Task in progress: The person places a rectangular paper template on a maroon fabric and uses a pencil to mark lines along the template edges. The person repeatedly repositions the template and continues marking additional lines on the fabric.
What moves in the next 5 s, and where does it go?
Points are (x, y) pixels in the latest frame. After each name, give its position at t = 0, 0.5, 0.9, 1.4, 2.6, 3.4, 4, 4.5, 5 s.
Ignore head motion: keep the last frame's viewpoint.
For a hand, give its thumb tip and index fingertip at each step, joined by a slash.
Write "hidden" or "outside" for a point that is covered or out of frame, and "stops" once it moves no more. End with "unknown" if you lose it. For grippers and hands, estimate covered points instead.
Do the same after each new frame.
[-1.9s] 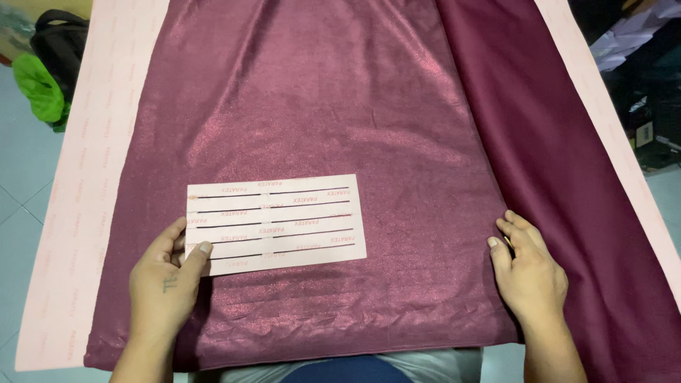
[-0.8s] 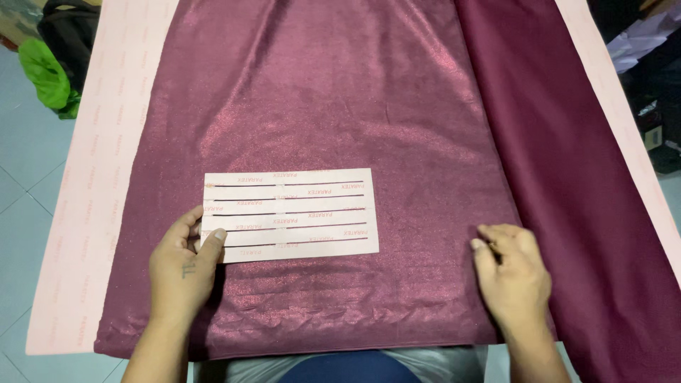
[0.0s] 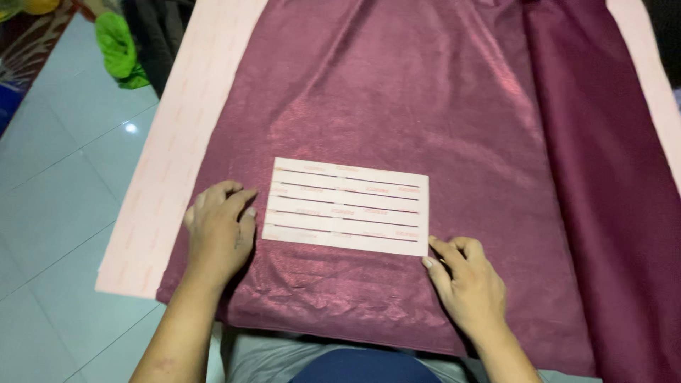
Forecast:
thin gold marking pencil: (443, 263) (458, 256) (455, 254) (455, 257) (442, 264) (453, 262) (446, 263) (443, 267) (450, 263)
left hand: (251, 214)/(253, 192) (264, 217)/(281, 196) (266, 216)/(280, 195) (261, 218)/(273, 197) (250, 218)/(261, 202) (262, 218)/(274, 202) (289, 226)/(296, 214) (343, 242)/(340, 208) (356, 248)/(361, 212)
right hand: (426, 263)/(432, 243) (441, 260)/(445, 236) (439, 257)/(443, 231) (441, 258)/(443, 235) (430, 265)/(424, 239) (439, 264)/(435, 239) (436, 265)/(431, 241) (432, 268)/(426, 243) (435, 267)/(433, 238)

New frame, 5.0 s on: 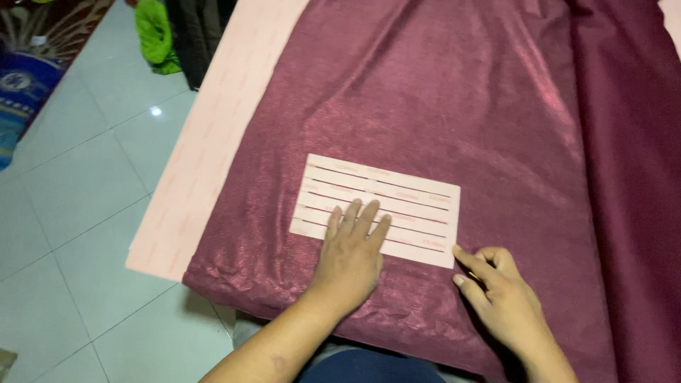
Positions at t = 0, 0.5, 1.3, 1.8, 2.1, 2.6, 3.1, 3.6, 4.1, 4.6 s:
thin gold marking pencil: (471, 277) (376, 213) (322, 205) (332, 196) (334, 201) (327, 199) (317, 203) (321, 182) (321, 194) (337, 152)
left hand: (377, 251)/(385, 216) (397, 249)/(398, 208) (406, 247)/(401, 204) (405, 250)/(404, 237) (402, 247)/(407, 215) (397, 248)/(404, 219) (401, 244)/(401, 201) (403, 247)/(407, 227) (404, 253)/(407, 234) (400, 267)/(390, 260)
right hand: (456, 278)/(455, 249) (375, 212)/(370, 216) (310, 215)/(317, 215) (328, 193)/(329, 199) (330, 198)/(332, 203) (323, 202)/(322, 204) (309, 212)/(314, 212) (309, 192)/(321, 191) (313, 195)/(322, 192) (323, 160)/(333, 158)

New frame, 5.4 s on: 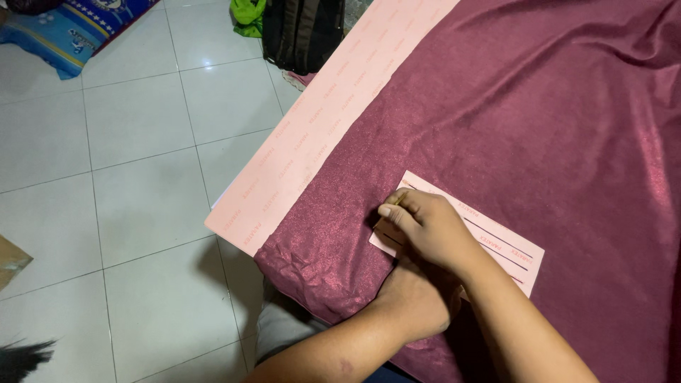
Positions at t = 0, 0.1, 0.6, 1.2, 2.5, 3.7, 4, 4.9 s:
thin gold marking pencil: (390, 209) (395, 202) (416, 169) (428, 161) (466, 194) (539, 236) (437, 175) (552, 246)
left hand: (456, 293)/(460, 276) (452, 299)/(441, 289) (451, 302)/(435, 290) (453, 297)/(446, 276) (455, 260)/(457, 234) (440, 260)/(456, 224) (438, 270)/(433, 261) (445, 280)/(493, 242)
right hand: (385, 210)/(388, 213) (387, 201)/(392, 202) (408, 165)/(413, 168) (423, 160)/(425, 161) (465, 190)/(457, 193) (538, 232)/(531, 234) (433, 174)/(436, 179) (547, 241)/(543, 244)

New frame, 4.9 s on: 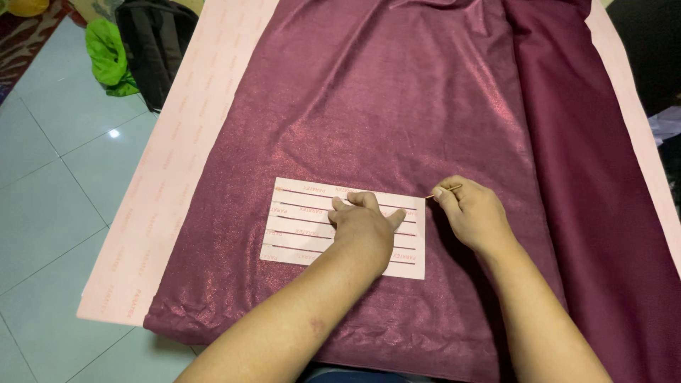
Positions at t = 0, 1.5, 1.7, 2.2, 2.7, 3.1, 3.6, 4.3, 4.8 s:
thin gold marking pencil: (444, 191) (446, 274) (443, 256) (443, 250) (446, 269) (441, 202) (438, 262) (409, 257) (393, 260)
left hand: (365, 261)/(397, 208) (386, 258)/(397, 213) (386, 261)/(398, 215) (386, 260)/(398, 213) (388, 258)/(396, 212) (387, 260)/(394, 212) (350, 235)/(371, 212) (341, 244)/(348, 228) (345, 241)/(351, 230)
right hand: (437, 190)/(438, 192) (441, 272)/(438, 271) (441, 253)/(439, 252) (440, 249)/(439, 248) (441, 267)/(438, 267) (439, 199)/(437, 199) (435, 260)/(430, 260) (402, 256)/(401, 256) (386, 258)/(389, 259)

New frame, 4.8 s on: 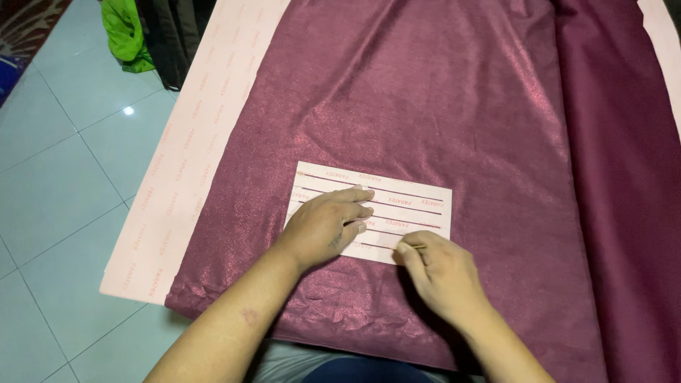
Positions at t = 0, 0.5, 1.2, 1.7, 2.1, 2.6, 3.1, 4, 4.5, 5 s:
thin gold marking pencil: (411, 248) (372, 241) (452, 239) (445, 234) (378, 228) (375, 232) (466, 230) (386, 211) (380, 217) (473, 221)
left hand: (362, 226)/(368, 215) (362, 226)/(367, 216) (367, 244)/(368, 215) (369, 245)/(369, 212) (368, 241)/(365, 212) (365, 242)/(366, 214) (369, 242)/(368, 214) (368, 242)/(369, 196) (367, 242)/(369, 197) (371, 243)/(373, 211)
right hand: (403, 246)/(406, 246) (368, 244)/(369, 243) (444, 235)/(444, 236) (434, 231)/(438, 234) (374, 230)/(374, 229) (374, 233)/(376, 232) (467, 227)/(462, 227) (382, 210)/(381, 210) (378, 219)/(378, 218) (469, 216)/(462, 221)

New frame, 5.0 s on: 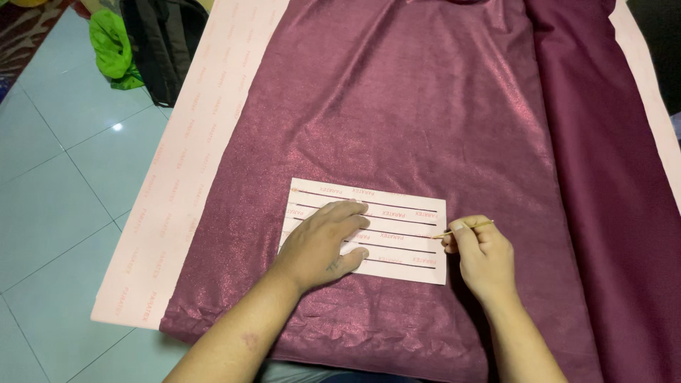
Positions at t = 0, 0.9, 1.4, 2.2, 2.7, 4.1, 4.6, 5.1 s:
thin gold marking pencil: (463, 229) (417, 211) (432, 217) (421, 206) (394, 201) (346, 181) (360, 180) (329, 181)
left hand: (364, 254)/(365, 222) (364, 248)/(366, 233) (364, 248)/(367, 232) (363, 246)/(365, 231) (360, 246)/(363, 233) (363, 246)/(359, 249) (373, 251)/(363, 235) (373, 254)/(361, 254)
right hand: (459, 224)/(452, 229) (409, 208)/(409, 212) (425, 213)/(425, 216) (415, 205)/(411, 210) (390, 200)/(389, 201) (347, 178)/(344, 179) (356, 179)/(356, 183) (329, 175)/(331, 175)

